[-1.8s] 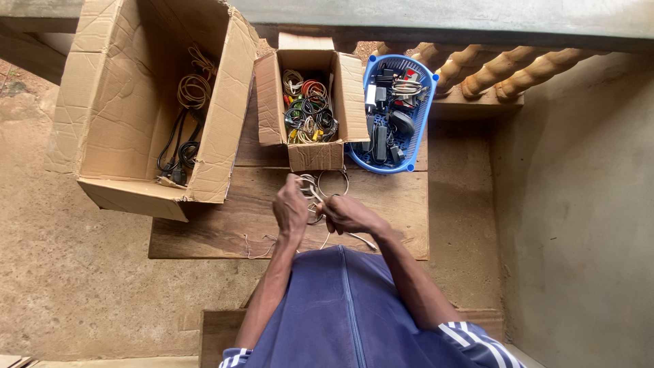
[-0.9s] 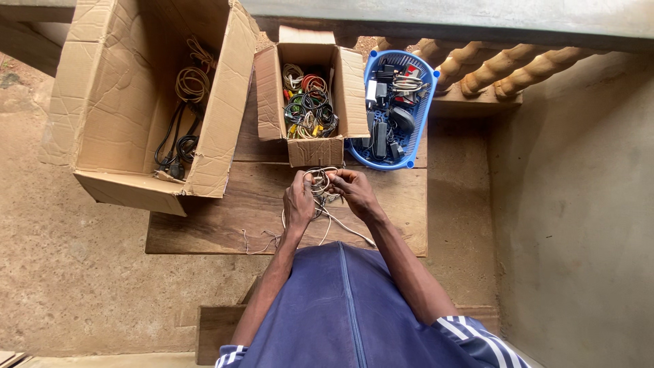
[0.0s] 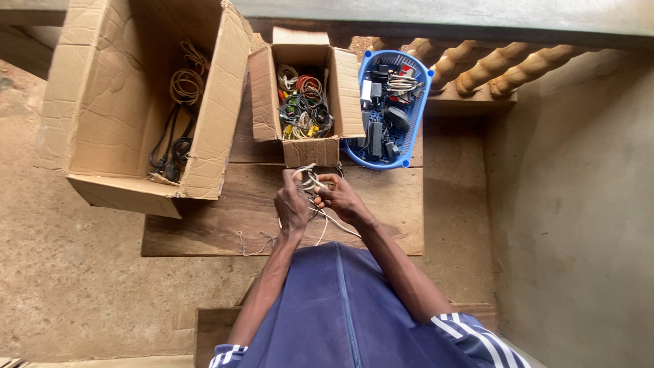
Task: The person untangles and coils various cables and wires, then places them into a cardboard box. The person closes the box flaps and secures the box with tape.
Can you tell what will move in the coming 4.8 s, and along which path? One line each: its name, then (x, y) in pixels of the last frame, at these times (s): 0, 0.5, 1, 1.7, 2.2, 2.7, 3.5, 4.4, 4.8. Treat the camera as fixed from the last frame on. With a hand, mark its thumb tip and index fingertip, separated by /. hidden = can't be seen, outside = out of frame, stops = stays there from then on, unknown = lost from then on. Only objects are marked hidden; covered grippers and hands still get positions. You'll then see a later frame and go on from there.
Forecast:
white coiled cable: (311, 180) (318, 177) (327, 180) (306, 186) (316, 192) (316, 183) (328, 186) (327, 185) (318, 188)
left hand: (296, 175)/(297, 175) (312, 180)/(309, 177) (322, 179)/(320, 180) (289, 182)/(297, 187) (302, 181)/(309, 191) (307, 177)/(308, 181) (323, 181)/(328, 184) (321, 185)/(318, 184) (309, 182)/(311, 187)
right hand: (318, 186)/(316, 180) (316, 181)/(312, 184) (326, 180)/(319, 185) (331, 201)/(326, 197) (342, 191)/(338, 188) (331, 185)/(320, 184) (339, 175)/(332, 172) (327, 186)/(323, 191) (325, 190)/(330, 199)

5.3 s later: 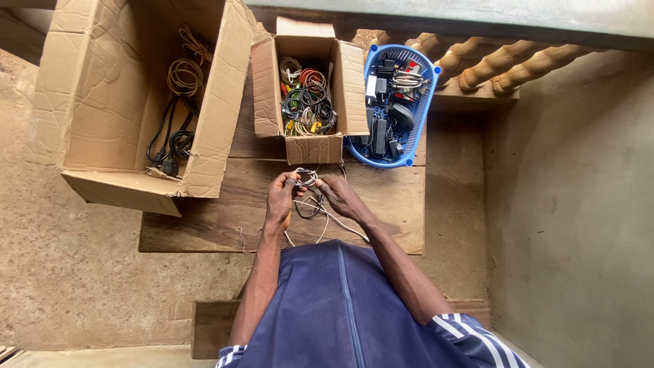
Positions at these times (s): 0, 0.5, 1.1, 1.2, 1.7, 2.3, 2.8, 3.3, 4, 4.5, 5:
white coiled cable: (306, 179) (312, 159) (301, 114) stops
white USB cable: hidden (328, 192) (328, 192) (328, 192) (327, 193) (323, 198) (323, 210) (332, 217) (332, 206) (324, 195) (324, 204)
left hand: (295, 173)/(302, 178) (293, 161)/(299, 159) (279, 192)/(275, 191) (284, 197)/(278, 193) (327, 199)/(329, 181) (295, 191)/(298, 191) (255, 201)/(265, 201) (303, 201)/(283, 188) (332, 202)/(330, 200) (316, 202)/(312, 193) (313, 206)/(319, 193)
right hand: (317, 182)/(318, 189) (322, 160)/(319, 163) (344, 157)/(340, 157) (339, 181)/(337, 177) (334, 196)/(336, 189) (356, 194)/(355, 195) (388, 186)/(382, 180) (350, 195)/(347, 198) (335, 207)/(334, 201) (337, 194)/(332, 193) (333, 194)/(324, 202)

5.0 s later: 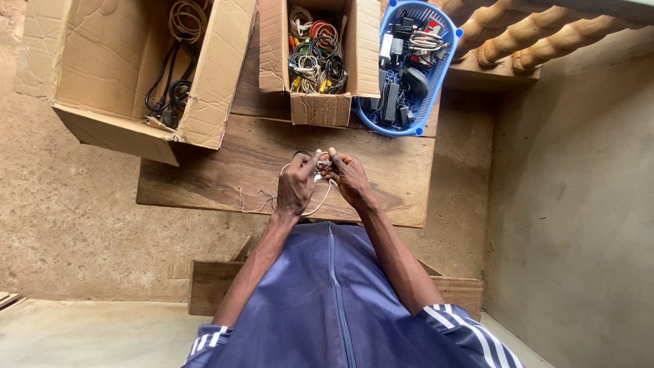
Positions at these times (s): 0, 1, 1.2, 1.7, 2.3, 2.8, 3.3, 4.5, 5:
white USB cable: (322, 165) (320, 172) (321, 173) (313, 165) (307, 161) (304, 160) (328, 146) (322, 172) (314, 173)
left hand: (311, 166)/(318, 153) (313, 169)/(315, 162) (317, 172)/(317, 165) (310, 161)/(308, 160) (300, 157)/(299, 156) (286, 150)/(290, 151) (322, 162)/(328, 148) (314, 165)/(317, 169) (310, 160)/(311, 159)
right hand: (332, 154)/(322, 162) (326, 162)/(320, 156) (324, 163)/(318, 161) (329, 159)/(321, 157) (315, 166)/(315, 166) (311, 168)/(319, 164) (335, 152)/(334, 152) (325, 168)/(329, 165) (323, 164)/(317, 164)

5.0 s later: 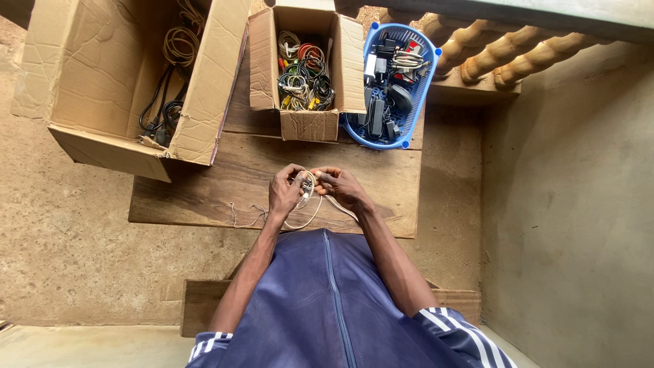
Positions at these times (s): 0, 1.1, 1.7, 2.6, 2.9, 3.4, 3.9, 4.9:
left hand: (305, 172)/(306, 171) (300, 175)/(305, 178) (305, 183)/(311, 186) (293, 169)/(299, 175) (307, 171)/(314, 177) (311, 181)/(310, 175) (299, 178)/(301, 178) (309, 171)/(308, 165)

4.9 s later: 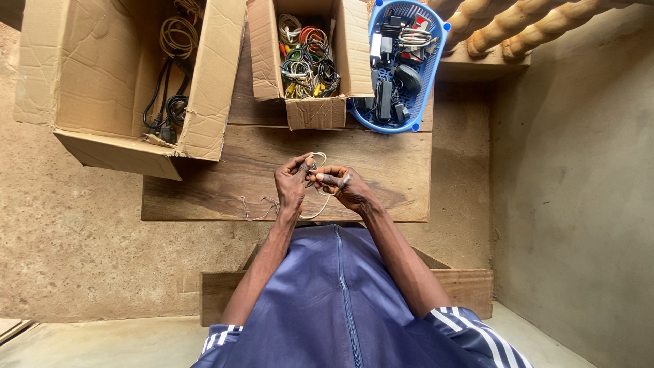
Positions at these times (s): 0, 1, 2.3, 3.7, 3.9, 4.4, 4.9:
white USB cable: (318, 168) (328, 169) (317, 174) (324, 176) (317, 174) (309, 179) (330, 175)
left hand: (311, 160)/(310, 153) (321, 167)/(323, 159) (310, 169)/(310, 163) (324, 178)/(321, 172) (320, 176)/(312, 164) (310, 173)/(295, 176) (319, 175)/(327, 162)
right hand: (321, 175)/(316, 173) (330, 166)/(325, 163) (321, 172)/(322, 168) (329, 171)/(320, 167) (322, 175)/(311, 163) (318, 175)/(317, 171) (330, 166)/(326, 165)

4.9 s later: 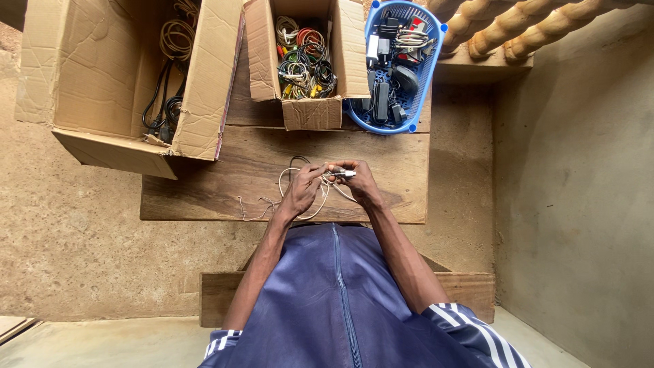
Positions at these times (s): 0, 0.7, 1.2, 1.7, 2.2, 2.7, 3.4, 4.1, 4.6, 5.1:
white USB cable: (331, 176) (330, 183) (326, 183) (321, 185) (318, 182) (312, 186) (312, 178) (317, 166) (318, 159) (320, 157)
left hand: (320, 176)/(329, 164) (321, 183)/(322, 175) (322, 182)/(323, 174) (318, 177)/(319, 173) (310, 172)/(315, 169) (309, 178)/(312, 178) (307, 170)/(308, 162) (311, 162)/(314, 157) (313, 162)/(315, 150) (315, 159)/(314, 154)
right hand: (332, 168)/(328, 166) (331, 178)/(327, 173) (323, 178)/(328, 172) (324, 177)/(318, 175) (328, 175)/(322, 167) (321, 179)/(310, 173) (321, 176)/(314, 171) (323, 160)/(317, 162) (328, 152)/(320, 153) (320, 155)/(320, 152)

